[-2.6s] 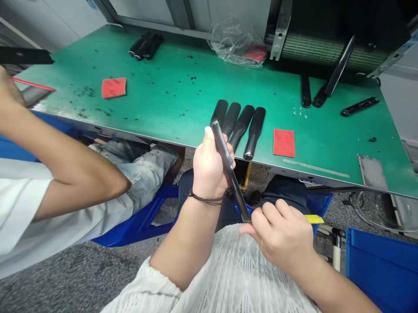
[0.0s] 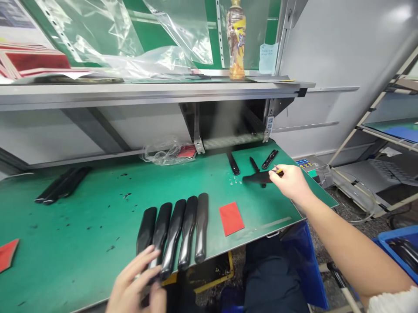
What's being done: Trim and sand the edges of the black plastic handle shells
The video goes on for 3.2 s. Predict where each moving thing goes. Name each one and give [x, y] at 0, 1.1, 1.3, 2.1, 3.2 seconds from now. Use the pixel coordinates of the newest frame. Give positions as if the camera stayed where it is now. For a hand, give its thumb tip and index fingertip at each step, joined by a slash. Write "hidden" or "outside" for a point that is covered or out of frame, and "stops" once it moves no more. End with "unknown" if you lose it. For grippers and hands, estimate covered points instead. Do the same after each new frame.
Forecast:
black plastic handle shell: [260, 178] outside outside outside outside
yellow utility knife: [280, 171] outside outside [230, 294] outside
left hand: [168, 278]/[173, 265] [211, 293]/[231, 282] [213, 293]/[233, 285] [142, 309]/[166, 296] outside/[141, 306]
right hand: [270, 172]/[274, 181] [233, 310]/outside outside [218, 303]/[214, 287] outside

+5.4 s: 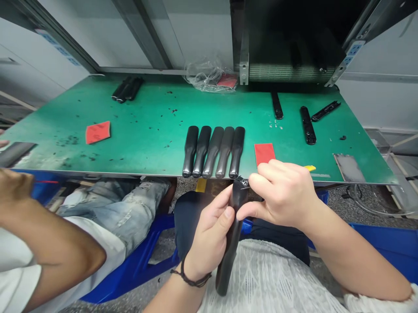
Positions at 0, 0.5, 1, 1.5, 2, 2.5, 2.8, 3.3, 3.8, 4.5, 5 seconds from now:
black plastic handle shell: hidden hidden hidden [230, 240] [231, 242] [228, 238] [227, 237] [225, 238] [226, 236] [227, 233] [221, 220]
yellow utility knife: [291, 173] [292, 178] [285, 191] [283, 199] [288, 196] [282, 204] [280, 207] [277, 212] [277, 215] [280, 217] [275, 227]
right hand: [231, 209]/[261, 192] [235, 209]/[262, 197] [231, 227]/[255, 209] [223, 244]/[251, 213] [221, 247]/[252, 208] [219, 258]/[248, 220] [218, 263]/[248, 223] [221, 262]/[247, 228] [223, 263]/[246, 235] [222, 267]/[247, 239] [219, 295]/[247, 253]

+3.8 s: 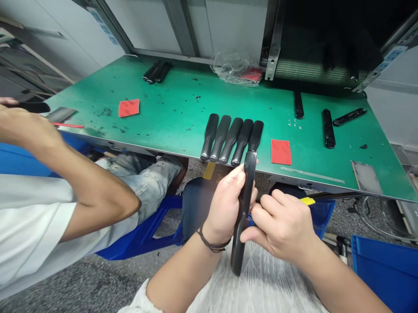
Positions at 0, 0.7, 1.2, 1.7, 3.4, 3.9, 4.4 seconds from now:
black plastic handle shell: [244, 214] [244, 212] [240, 199] [231, 188] [222, 204] [232, 218] [238, 218]
yellow utility knife: [294, 204] [296, 207] [289, 216] [288, 219] [250, 217] [257, 219] [276, 202]
left hand: [248, 169]/[261, 163] [248, 166]/[260, 163] [242, 158]/[253, 155] [224, 148]/[238, 145] unknown
right hand: [240, 236]/[259, 220] [239, 239]/[259, 223] [234, 262]/[257, 236] [230, 252]/[253, 237] [231, 223]/[240, 228] [249, 223]/[249, 225] [232, 240]/[255, 227]

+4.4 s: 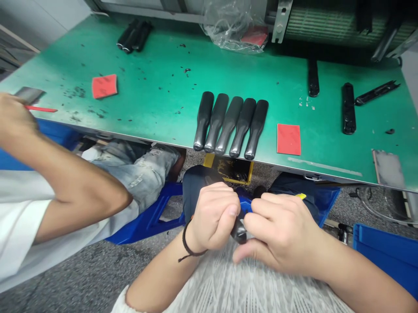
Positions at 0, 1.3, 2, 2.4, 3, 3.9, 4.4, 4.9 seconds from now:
black plastic handle shell: [238, 226] [249, 226] [248, 225] [245, 226] [253, 229] [252, 241] [250, 243] [249, 235]
yellow utility knife: [284, 207] [289, 205] [309, 205] [315, 206] [319, 193] [333, 199] [319, 208] [311, 216]
left hand: [236, 206]/[231, 223] [244, 214]/[253, 229] [247, 233]/[244, 232] [244, 209]/[251, 221] [253, 214]/[269, 200] [253, 200]/[267, 184] [251, 189]/[265, 179] [246, 179]/[261, 170]
right hand: [229, 260]/[257, 234] [273, 215]/[271, 208] [249, 242]/[270, 230] [250, 222]/[265, 218] [253, 223]/[275, 204] [257, 221]/[276, 205] [252, 233]/[272, 213] [243, 258]/[266, 226]

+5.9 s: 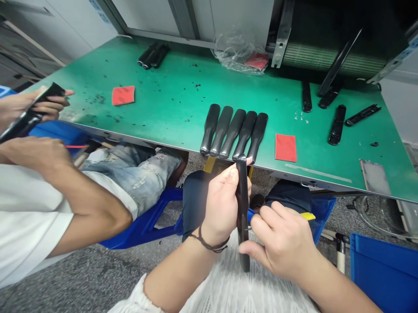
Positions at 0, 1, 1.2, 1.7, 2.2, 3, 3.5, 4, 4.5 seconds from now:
black plastic handle shell: [243, 215] [223, 187] [223, 183] [215, 181] [207, 158] [198, 128] stops
black plastic handle shell: [329, 96] [329, 96] [329, 96] [329, 96] [329, 96] [329, 96] [332, 101] [365, 99] [291, 191]
yellow utility knife: [294, 219] [297, 229] [301, 228] [301, 218] [302, 212] [354, 192] [359, 117] outside [371, 223]
left hand: [237, 163]/[251, 160] [197, 144]/[214, 144] [194, 146]/[209, 143] [186, 145]/[202, 140] unknown
right hand: [239, 246]/[260, 234] [237, 244]/[256, 237] [242, 235]/[259, 232] [283, 206]/[260, 179] [275, 205]/[273, 192] [318, 174]/[318, 169] [330, 110]/[336, 105] outside [346, 205]/[344, 194]

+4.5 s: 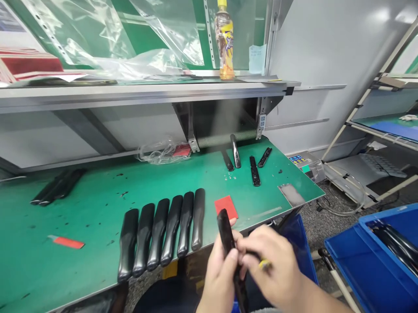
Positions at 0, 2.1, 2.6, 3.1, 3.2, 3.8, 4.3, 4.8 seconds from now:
black plastic handle shell: [232, 256] outside outside outside outside outside outside outside
yellow utility knife: [261, 262] [225, 239] [227, 237] [230, 241] [229, 241] [228, 259] [225, 273] [225, 279]
left hand: [234, 244]/[236, 229] [173, 287]/[191, 258] unknown
right hand: [246, 257]/[238, 251] outside/[208, 268] [171, 311]/[212, 266] [174, 306]/[208, 269] [175, 306]/[208, 270] outside/[207, 293] outside outside

